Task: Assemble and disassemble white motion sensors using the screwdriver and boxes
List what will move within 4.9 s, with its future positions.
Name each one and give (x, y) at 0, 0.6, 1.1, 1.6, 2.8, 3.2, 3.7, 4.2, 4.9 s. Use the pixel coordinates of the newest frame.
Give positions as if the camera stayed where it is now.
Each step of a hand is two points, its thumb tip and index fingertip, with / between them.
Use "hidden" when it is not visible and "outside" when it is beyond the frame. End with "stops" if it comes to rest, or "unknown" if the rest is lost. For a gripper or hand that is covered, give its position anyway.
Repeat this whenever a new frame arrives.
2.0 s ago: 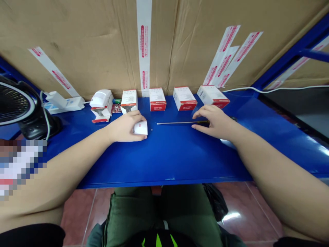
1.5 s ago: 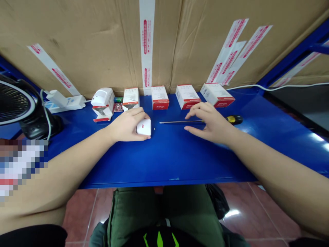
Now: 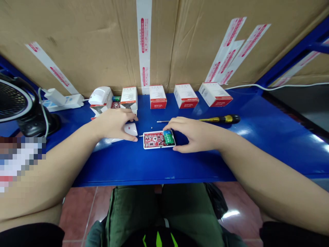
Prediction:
yellow and black screwdriver: (199, 120) (201, 121) (242, 96) (194, 78) (142, 78) (145, 76) (134, 84) (148, 77) (149, 76)
left hand: (138, 138)/(137, 123) (150, 151)/(156, 138) (150, 151)/(153, 137) (151, 152)/(157, 136) (150, 151)/(150, 142) stops
right hand: (172, 148)/(161, 135) (224, 124)/(225, 121) (302, 66)/(267, 86) unknown

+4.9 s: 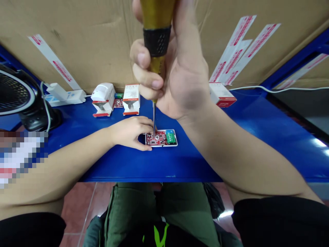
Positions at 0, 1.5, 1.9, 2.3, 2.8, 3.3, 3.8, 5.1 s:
yellow and black screwdriver: (156, 72) (151, 79) (157, 74) (148, 73) (147, 74) (177, 48) (205, 29) (174, 112)
left hand: (152, 150)/(153, 139) (152, 150)/(153, 139) (152, 150)/(154, 139) (152, 150)/(153, 140) (152, 150)/(153, 140) (157, 142)/(156, 133) (151, 122)/(151, 124) (153, 146)/(161, 132)
right hand: outside/(130, 21) outside/(127, 20) outside/(123, 28) outside/(113, 42) outside/(132, 62) unknown

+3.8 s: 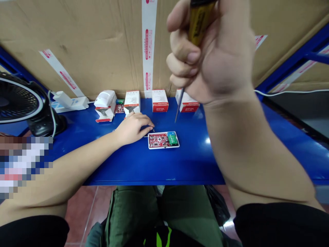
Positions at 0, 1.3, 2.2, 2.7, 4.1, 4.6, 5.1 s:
yellow and black screwdriver: (192, 51) (206, 126) stops
red circuit board with green battery: (163, 140) (163, 140) (163, 137) (161, 139) (181, 121) (181, 130) (179, 135)
left hand: (151, 126)/(151, 128) (153, 149)/(161, 136) (154, 151)/(162, 133) (158, 156)/(160, 133) (147, 152)/(154, 140) (138, 147)/(148, 125) (150, 128)/(155, 130)

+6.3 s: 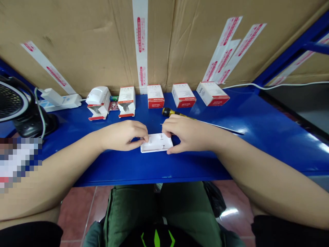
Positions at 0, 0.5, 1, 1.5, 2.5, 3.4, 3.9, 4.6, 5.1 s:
white sensor front cover: hidden (126, 130) (123, 134) (146, 134) (152, 135) (153, 135) (139, 107) (125, 90) (125, 91)
white sensor back plate: (157, 143) (157, 138) (155, 140) (157, 141) (154, 141) (153, 141) (141, 113) (126, 95) (126, 97)
red circuit board with green battery: (174, 132) (174, 132) (174, 132) (174, 132) (174, 132) (174, 132) (174, 132) (157, 134) (141, 119)
left hand: (145, 141)/(146, 147) (130, 130)/(135, 130) (120, 140)/(135, 123) (144, 141)/(154, 127) (155, 144)/(160, 132) (152, 147)/(159, 132) (136, 121)/(133, 106) (130, 92)/(124, 87) (125, 108)/(130, 101)
right hand: (166, 152)/(171, 140) (167, 147)/(169, 136) (164, 147)/(163, 137) (161, 147)/(157, 128) (162, 146)/(154, 128) (161, 144)/(153, 128) (166, 126)/(165, 112) (163, 134)/(157, 133) (145, 114)/(139, 116)

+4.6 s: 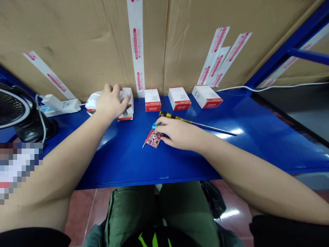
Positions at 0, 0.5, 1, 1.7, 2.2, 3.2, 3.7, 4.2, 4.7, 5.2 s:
red circuit board with green battery: (154, 137) (138, 122) (137, 112) (135, 114) (133, 110) (134, 104) stops
red and white sensor box: (152, 100) (152, 100) (152, 100) (152, 100) (152, 100) (149, 95) (140, 130) (141, 127) (144, 128) (144, 125)
left hand: (128, 97)/(122, 92) (123, 113)/(128, 105) (122, 114)/(127, 105) (123, 116)/(127, 105) (123, 118)/(128, 106) (124, 112)/(123, 100) (142, 144)/(148, 116) (141, 140)/(145, 115) (142, 136)/(148, 117) (140, 130)/(148, 114)
right hand: (160, 136)/(154, 136) (142, 117)/(137, 119) (142, 108)/(132, 100) (141, 123)/(134, 109) (138, 117)/(132, 102) (151, 104)/(146, 92) (151, 138)/(155, 130) (155, 136)/(159, 129) (154, 127)/(158, 131) (155, 126)/(160, 127)

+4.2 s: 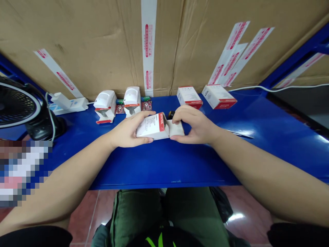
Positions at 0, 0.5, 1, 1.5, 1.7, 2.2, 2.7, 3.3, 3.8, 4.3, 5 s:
red and white sensor box: (153, 127) (155, 128) (156, 125) (151, 121) (151, 122) (142, 114) (142, 119) (153, 139) stops
white motion sensor: hidden hidden hidden (170, 114) (171, 117) (181, 106) (171, 140) (188, 95) (169, 107) (168, 113) (165, 113)
clear plastic bag: hidden hidden hidden (179, 112) (178, 115) (184, 104) (171, 138) (193, 93) (171, 106) (164, 113) (154, 111)
left hand: (151, 141)/(155, 114) (151, 136)/(159, 117) (150, 130)/(159, 113) (145, 128)/(152, 108) (146, 128)/(153, 109) (144, 127)/(143, 101) (141, 130)/(141, 103) (155, 142)/(157, 104) (156, 118)/(148, 117) (151, 112)/(145, 115) (135, 104)/(136, 101)
right hand: (167, 137)/(171, 129) (165, 127)/(169, 131) (167, 126)/(172, 128) (169, 120)/(178, 103) (170, 125)/(169, 111) (186, 105)/(192, 94) (170, 135)/(170, 123) (194, 88)/(202, 74) (173, 111)/(182, 93) (175, 112)/(168, 106) (179, 121)/(173, 107)

